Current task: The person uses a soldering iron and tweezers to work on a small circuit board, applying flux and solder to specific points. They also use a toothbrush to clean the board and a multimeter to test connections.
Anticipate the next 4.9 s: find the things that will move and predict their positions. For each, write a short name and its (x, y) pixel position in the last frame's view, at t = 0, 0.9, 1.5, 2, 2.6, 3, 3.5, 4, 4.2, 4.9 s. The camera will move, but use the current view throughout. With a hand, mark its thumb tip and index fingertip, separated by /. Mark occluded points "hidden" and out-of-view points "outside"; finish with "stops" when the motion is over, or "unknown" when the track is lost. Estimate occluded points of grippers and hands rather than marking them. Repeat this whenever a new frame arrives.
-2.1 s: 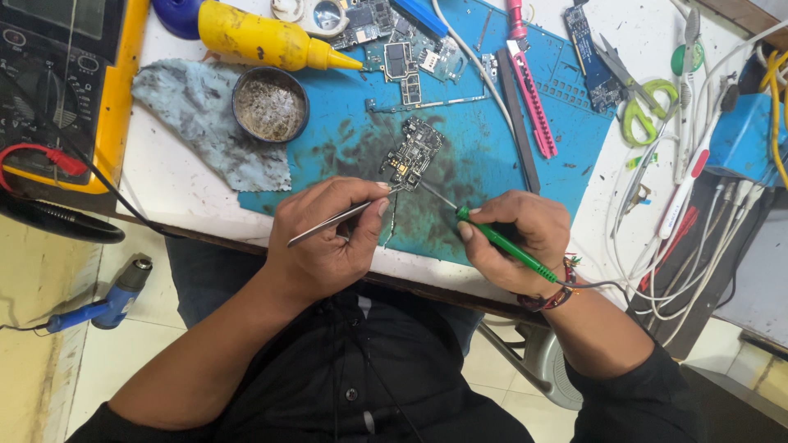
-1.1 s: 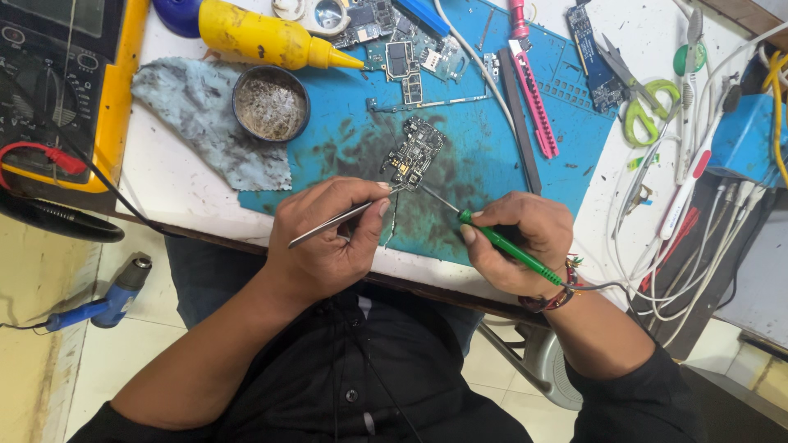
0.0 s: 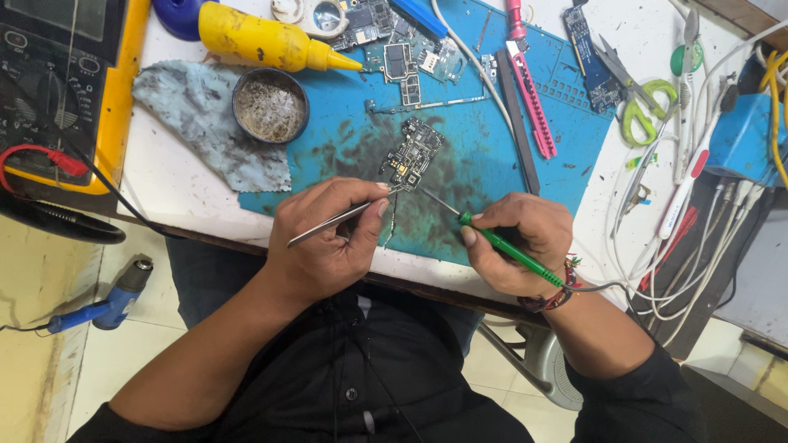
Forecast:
green soldering iron: (502, 245) (503, 242) (507, 246) (567, 355) outside outside outside outside outside outside
silver metal tweezers: (340, 218) (341, 219) (342, 218) (340, 205) (326, 201) (336, 195) (344, 195) (375, 227) (399, 242) (509, 145)
left hand: (382, 201)/(379, 191) (384, 201)/(381, 191) (385, 203)/(381, 191) (386, 208)/(383, 197) (388, 213)/(387, 202) (392, 210)/(389, 200) (396, 215)/(391, 200) (427, 262)/(415, 242) (435, 286)/(419, 264) (261, 104)/(253, 66)
right hand: (469, 227)/(484, 221) (471, 225)/(484, 219) (472, 227)/(488, 221) (513, 264)/(520, 261) outside outside outside (494, 264)/(518, 242) (412, 271)/(433, 243) (529, 196)/(548, 184)

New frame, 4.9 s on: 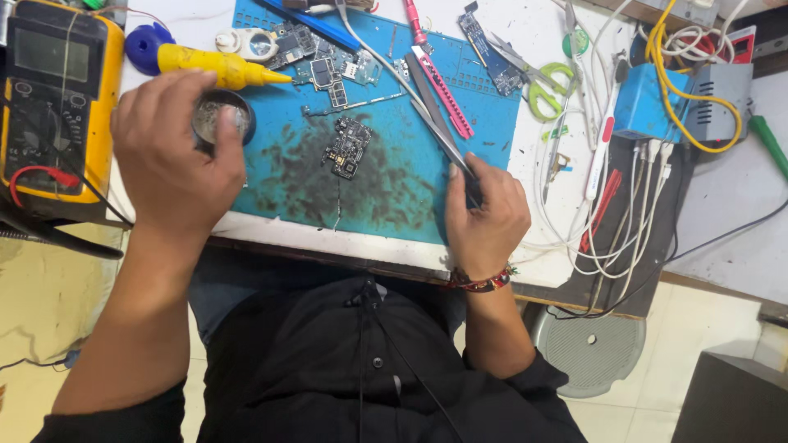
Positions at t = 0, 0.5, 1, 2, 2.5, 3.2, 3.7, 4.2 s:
yellow squeeze bottle: (215, 69) (222, 29) (287, 158) (266, 125) (308, 154) (298, 140) (230, 26) hidden
white and red toothbrush: (605, 143) (605, 143) (627, 114) (455, 188) (417, 234) (414, 237) (428, 236) (444, 212)
left hand: (222, 118)/(211, 88) (218, 68)/(214, 42) (290, 158)/(273, 131) (295, 140)/(259, 100) (288, 145)/(305, 127) (305, 153)/(314, 135) (249, 46)/(222, 15) (199, 53)/(129, 9)
right hand: (457, 169)/(469, 156) (465, 162)/(479, 153) (621, 114)/(632, 97) (460, 203)/(458, 184) (419, 236)/(405, 226) (418, 238)/(402, 228) (432, 235)/(414, 218) (442, 219)/(436, 198)

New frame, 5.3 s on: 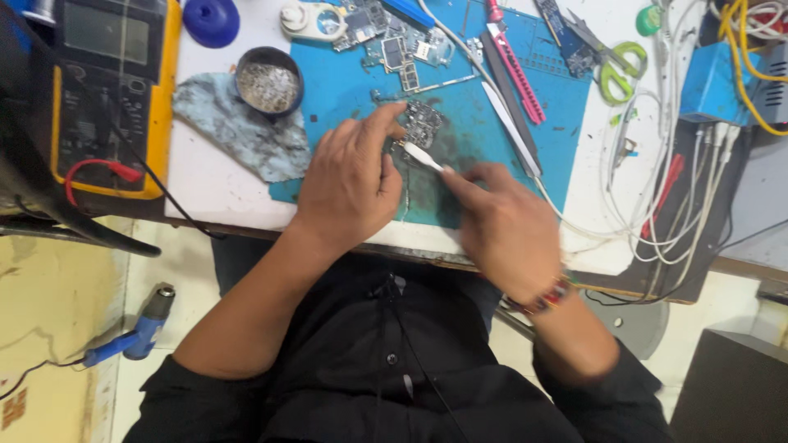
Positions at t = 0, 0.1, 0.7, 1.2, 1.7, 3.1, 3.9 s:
white and red toothbrush: (449, 177) (456, 180) (491, 142) (496, 183) (453, 162) (465, 190) (454, 175)
small black circuit board: (419, 128) (420, 130) (427, 125) (435, 133) (423, 127) (427, 133) (427, 139)
left hand: (385, 162)/(399, 101) (386, 160)/(399, 99) (389, 166)/(392, 97) (435, 169)/(427, 107) (414, 182)/(418, 136) (413, 185)/(417, 137) (423, 178)/(419, 105)
right hand: (469, 199)/(443, 168) (474, 201)/(445, 166) (497, 175)/(495, 147) (499, 190)/(497, 173) (468, 183)/(445, 159) (481, 199)/(464, 178) (459, 191)/(445, 165)

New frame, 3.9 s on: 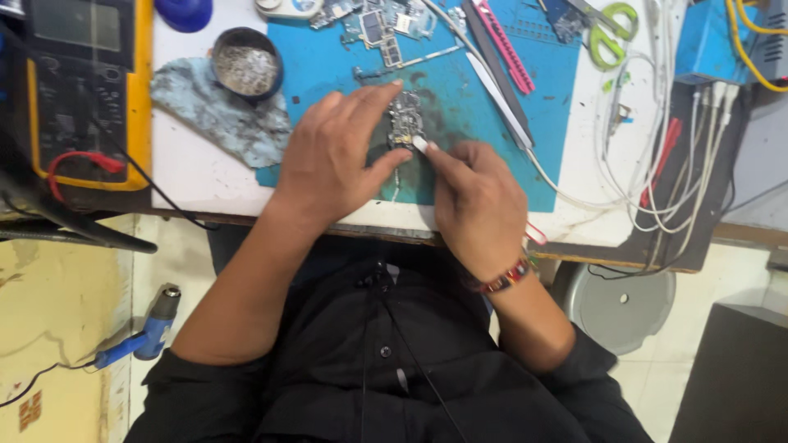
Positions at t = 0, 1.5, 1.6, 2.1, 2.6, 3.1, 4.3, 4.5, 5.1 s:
white and red toothbrush: (436, 156) (412, 125) (423, 145) (407, 123) (433, 141) (422, 126) (434, 163) (424, 152) (460, 148)
left hand: (405, 161)/(395, 87) (405, 163)/(390, 79) (406, 159)/(390, 72) (404, 168)/(388, 83) (408, 160)/(389, 79) (405, 161)/(388, 87) (406, 159)/(391, 87) stops
right hand: (442, 172)/(426, 147) (426, 149)/(413, 134) (421, 142)/(411, 128) (423, 146)/(413, 130) (433, 138)/(426, 126) (434, 149)/(425, 135) (437, 161)/(420, 139) (434, 157)/(416, 135) (431, 155)/(411, 142)

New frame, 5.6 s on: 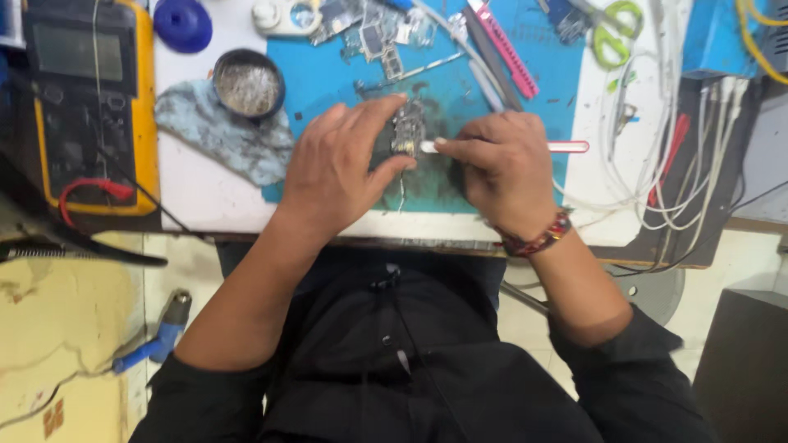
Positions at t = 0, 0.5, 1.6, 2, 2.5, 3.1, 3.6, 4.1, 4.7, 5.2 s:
silver metal tweezers: (490, 90) (490, 90) (506, 120) (504, 221) (540, 237) (542, 186) (504, 161) stops
white and red toothbrush: (502, 146) (489, 159) (603, 77) stops
left hand: (407, 160)/(397, 91) (411, 167)/(398, 93) (402, 158)/(402, 134) (448, 248)/(441, 226) (427, 265)/(422, 260) (411, 211)/(389, 211) (417, 185)/(412, 161) stops
right hand: (457, 153)/(427, 140) (457, 170)/(426, 158) (505, 140)/(515, 115) (478, 226)/(478, 204) (520, 236)/(518, 224) (506, 173)/(513, 157) (461, 162)/(463, 146) stops

